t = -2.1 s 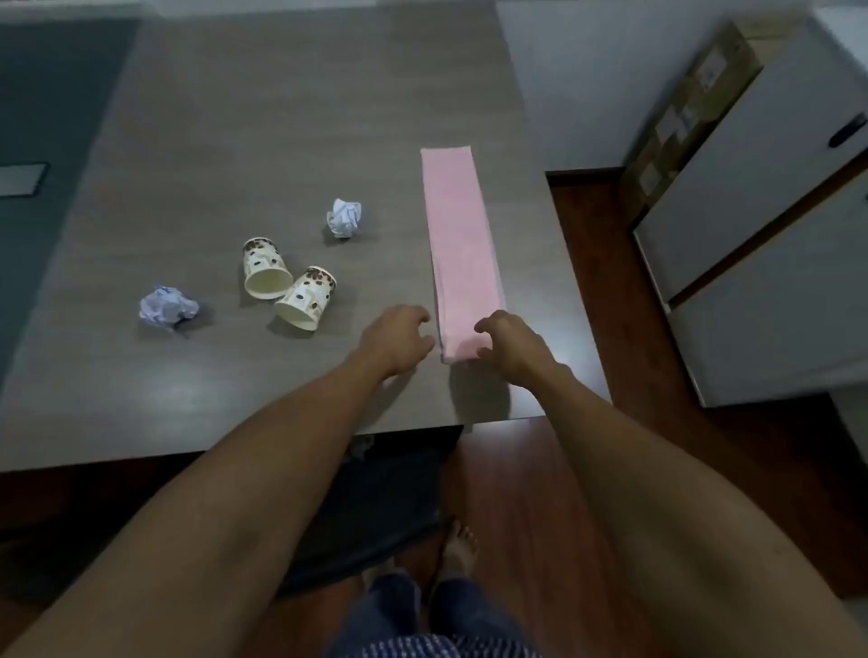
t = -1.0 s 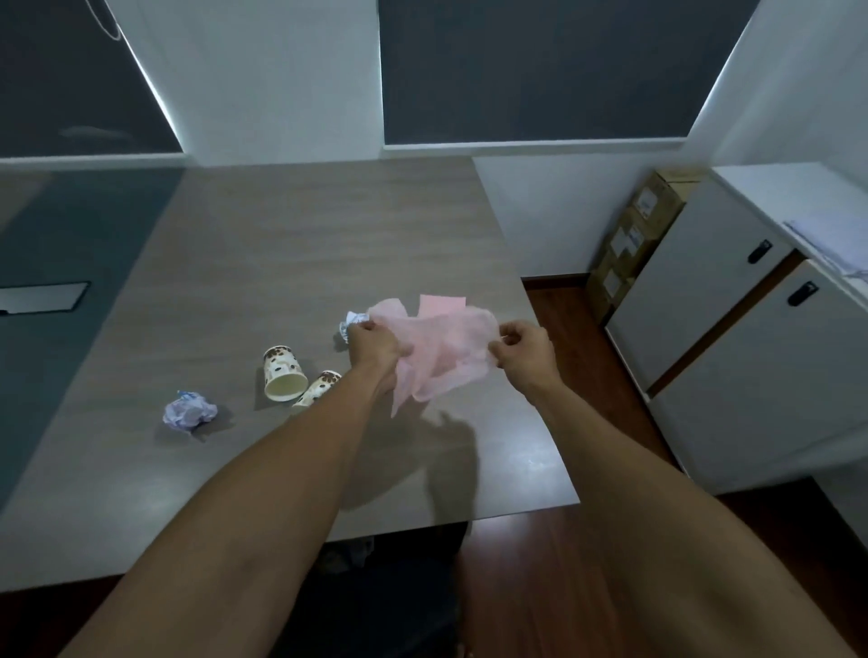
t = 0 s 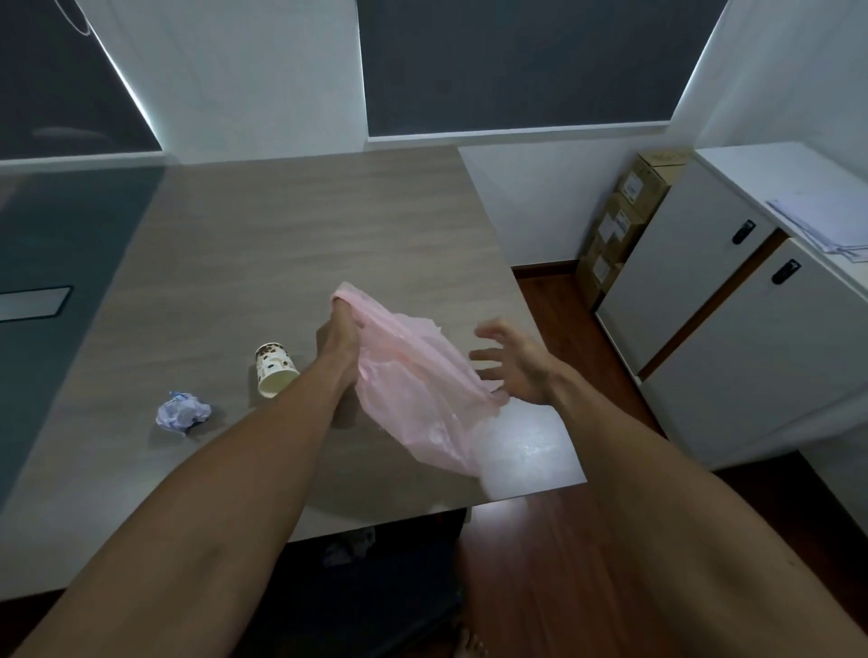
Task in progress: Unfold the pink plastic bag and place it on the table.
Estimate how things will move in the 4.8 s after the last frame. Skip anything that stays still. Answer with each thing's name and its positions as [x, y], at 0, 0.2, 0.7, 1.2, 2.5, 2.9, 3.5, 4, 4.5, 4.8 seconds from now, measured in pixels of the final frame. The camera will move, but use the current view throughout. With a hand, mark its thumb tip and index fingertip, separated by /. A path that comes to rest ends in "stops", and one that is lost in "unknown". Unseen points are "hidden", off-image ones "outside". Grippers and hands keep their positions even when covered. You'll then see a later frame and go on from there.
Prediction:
pink plastic bag: [418, 384] [421, 381] [466, 335] [473, 359] [438, 370] [442, 351] [444, 287] [430, 319] [296, 280] [152, 293]
left hand: [346, 298]/[366, 321] [375, 292]/[376, 325] [371, 342]/[380, 326] [347, 350]/[355, 351] [369, 363]/[353, 328] [352, 330]/[362, 312] [368, 305]/[378, 251] [371, 364]/[352, 271] [193, 286]/[175, 221] [31, 301]/outside
right hand: [471, 327]/[469, 333] [449, 392]/[447, 373] [557, 341]/[554, 334] [572, 306]/[565, 306] [512, 326]/[501, 336] [542, 332]/[533, 322] [493, 306]/[504, 246] [492, 314]/[494, 278] [379, 262]/[360, 217] [227, 301]/[218, 239]

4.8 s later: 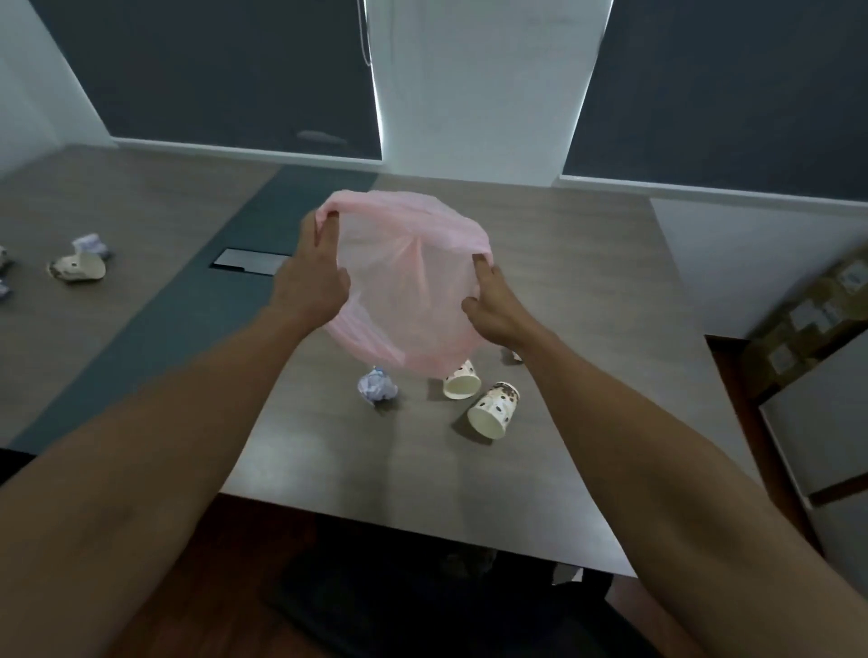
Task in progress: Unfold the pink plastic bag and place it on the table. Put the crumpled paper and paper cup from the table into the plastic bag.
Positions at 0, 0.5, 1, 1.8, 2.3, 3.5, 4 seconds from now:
pink plastic bag: [407, 282] [282, 290] [283, 330] [311, 350] [323, 342] [343, 346] [338, 342]
crumpled paper ball: [377, 388] [377, 388] [348, 378] [253, 331] stops
patterned paper cup: [460, 380] [460, 380] [460, 380] [458, 373] [404, 313] [431, 364] [431, 364]
patterned paper cup: [494, 410] [494, 410] [494, 410] [494, 410] [494, 410] [464, 368] [399, 345]
left hand: [342, 270]/[329, 213] [234, 291]/[205, 243] [250, 343]/[235, 295] [280, 343]/[274, 307] [281, 319]/[296, 281] [312, 315]/[321, 280] [299, 309]/[308, 274]
right hand: [471, 304]/[476, 249] [369, 320]/[359, 299] [359, 394]/[364, 380] [405, 361]/[426, 342] [378, 334]/[411, 316] [439, 342]/[445, 349] [390, 341]/[403, 332]

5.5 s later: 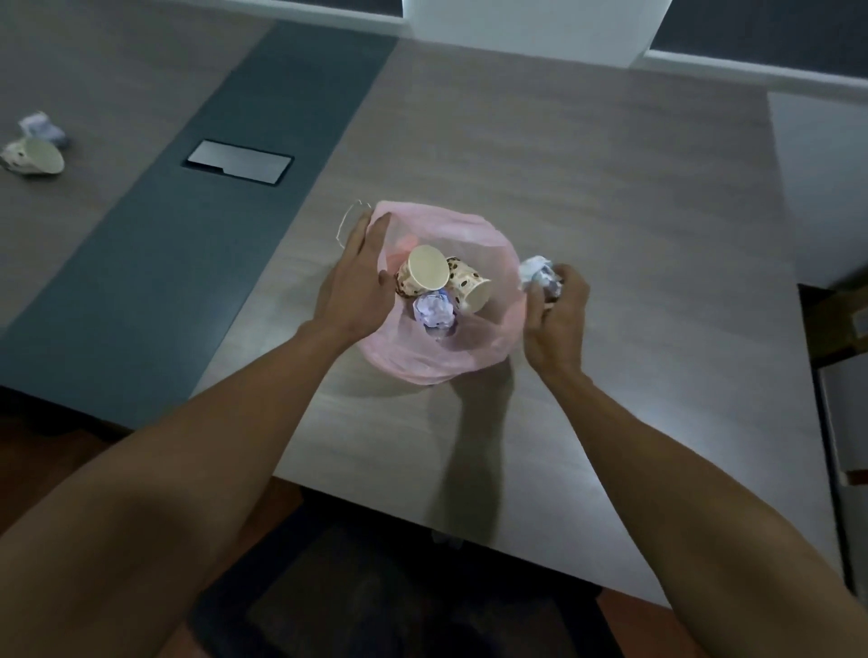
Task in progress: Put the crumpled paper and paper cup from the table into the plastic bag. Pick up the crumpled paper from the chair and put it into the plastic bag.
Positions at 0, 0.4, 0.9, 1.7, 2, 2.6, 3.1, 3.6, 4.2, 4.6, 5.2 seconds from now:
pink plastic bag: [442, 293] [436, 298] [416, 303] [492, 332] [498, 344] [497, 356] stops
crumpled paper ball: [540, 277] [392, 318] [449, 339] stops
black office chair: [400, 597] [400, 597] [400, 597] [400, 597] [400, 597] [400, 597] [400, 597] [400, 597] [408, 633] [318, 657] outside
left hand: [382, 273]/[385, 214] [363, 282]/[368, 221] [336, 296]/[341, 236] [420, 343]/[416, 274] [419, 372]/[420, 303] [377, 613]/[371, 550] outside outside outside outside outside
right hand: [536, 285]/[553, 269] [412, 330]/[408, 314] [487, 292]/[532, 273] [602, 326]/[594, 334] [595, 356]/[618, 329] [599, 568]/[601, 520] outside outside outside outside outside

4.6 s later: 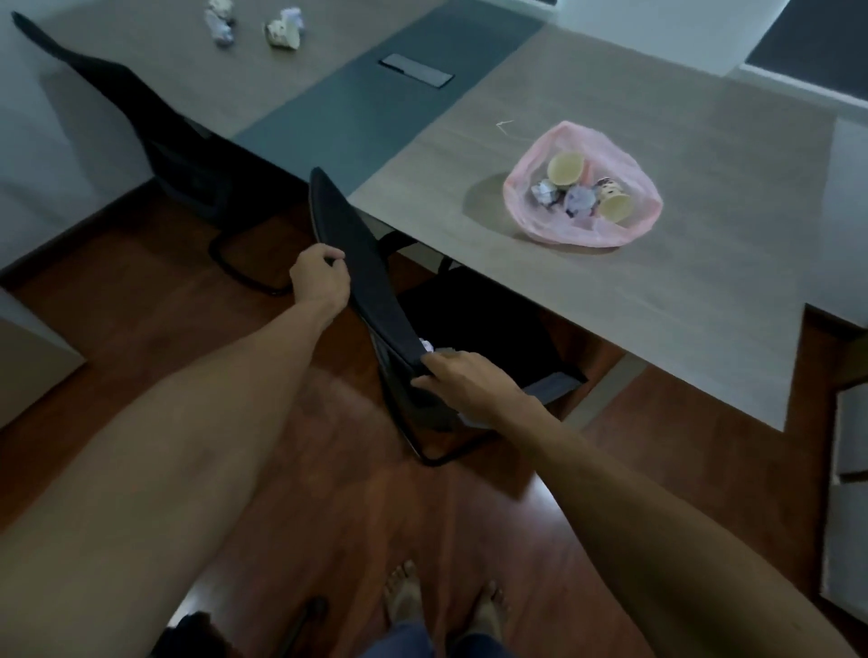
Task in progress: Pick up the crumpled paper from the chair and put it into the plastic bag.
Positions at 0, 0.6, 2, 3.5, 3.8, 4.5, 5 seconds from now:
black office chair: [414, 332] [364, 324] [387, 322] stops
crumpled paper ball: hidden hidden [385, 352] [542, 187] [551, 185] [530, 218] [530, 218]
large crumpled paper: hidden hidden [407, 365] [592, 200] [589, 194] [575, 214] [575, 214]
left hand: [331, 261]/[339, 257] [268, 260]/[273, 254] [394, 357]/[393, 344] [547, 200]/[546, 158] [565, 185]/[559, 161] [531, 194]/[531, 172] [452, 184]/[449, 169]
right hand: [417, 379]/[436, 376] [332, 374]/[343, 367] [407, 374]/[405, 363] [599, 209]/[607, 197] [600, 198]/[605, 187] [601, 219]/[602, 205] [528, 236]/[528, 227]

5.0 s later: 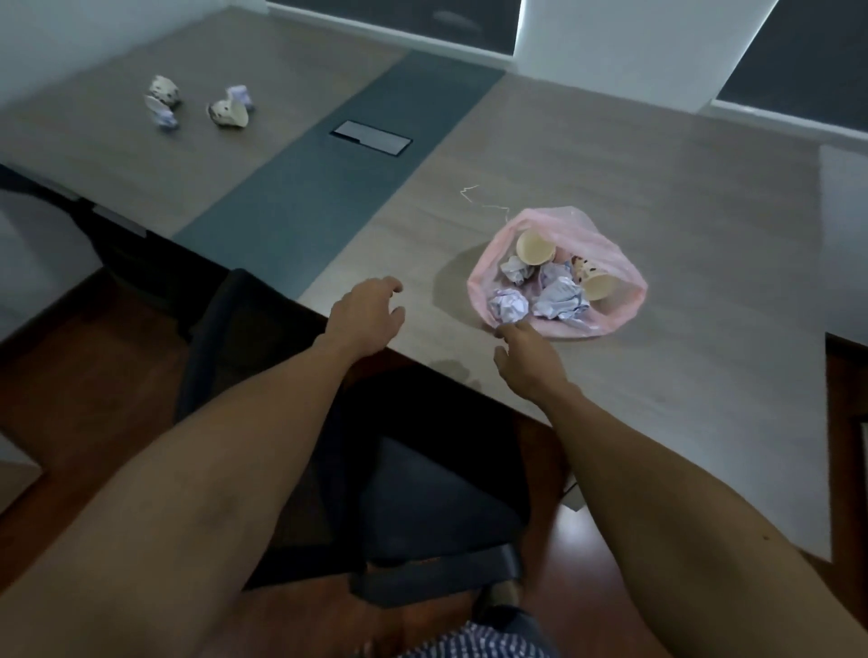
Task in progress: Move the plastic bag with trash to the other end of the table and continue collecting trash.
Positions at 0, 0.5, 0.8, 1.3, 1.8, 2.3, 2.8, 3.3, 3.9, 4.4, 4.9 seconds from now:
pink plastic bag: [556, 274] [556, 274] [556, 274] [556, 274] [556, 274] [556, 274] [556, 274] [556, 274] [547, 286] [534, 294] [450, 237]
black office chair: [346, 461] [327, 464] [323, 448] [342, 458] [409, 471] [455, 459] [470, 457] [468, 467] stops
left hand: [401, 307]/[398, 285] [209, 374]/[210, 340] [195, 383]/[191, 348] [227, 400]/[222, 352] [326, 440]/[312, 440] [425, 463]/[379, 435] [450, 444]/[403, 440] [435, 375]/[428, 342] [494, 281]/[496, 259] [462, 264]/[484, 233] [362, 159]/[358, 157]
right hand: [499, 352]/[499, 337] [240, 472]/[284, 442] [121, 594]/[226, 490] [237, 592]/[267, 516] [455, 598]/[419, 555] [589, 572]/[584, 547] [633, 546]/[628, 544] [568, 434]/[576, 399] [616, 308]/[637, 285] [616, 278]/[608, 280] [504, 156]/[493, 185]

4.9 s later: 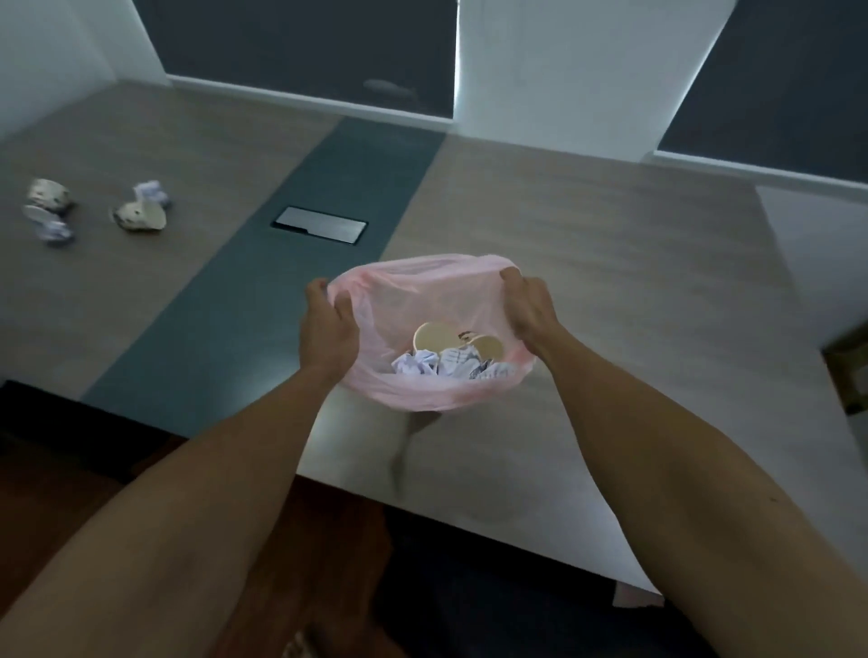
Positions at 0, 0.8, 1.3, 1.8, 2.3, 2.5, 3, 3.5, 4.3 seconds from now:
pink plastic bag: [434, 332] [110, 290] [118, 227] [137, 172] [173, 199] [176, 200] [163, 199] [152, 196] [154, 197]
patterned paper cup: [140, 216] [140, 216] [140, 216] [140, 216] [140, 216] [144, 216] [120, 194] [174, 203] [172, 208]
crumpled paper ball: [151, 193] [151, 193] [151, 193] [151, 193] [151, 193] [151, 193] [151, 193] [151, 193] [118, 181]
left hand: [338, 295]/[330, 289] outside [3, 184]/[17, 196] [68, 140]/[74, 141] [115, 174]/[129, 181] [117, 209]/[125, 186] [100, 183]/[77, 167] [150, 194]/[145, 200] [121, 192]/[123, 175]
right hand: [509, 271]/[498, 300] [161, 202]/[170, 248] [153, 149]/[174, 194] [179, 119]/[187, 135] [216, 164]/[228, 185] [216, 154]/[224, 177] [197, 153]/[203, 174] [184, 155]/[189, 174] [187, 159]/[190, 176]

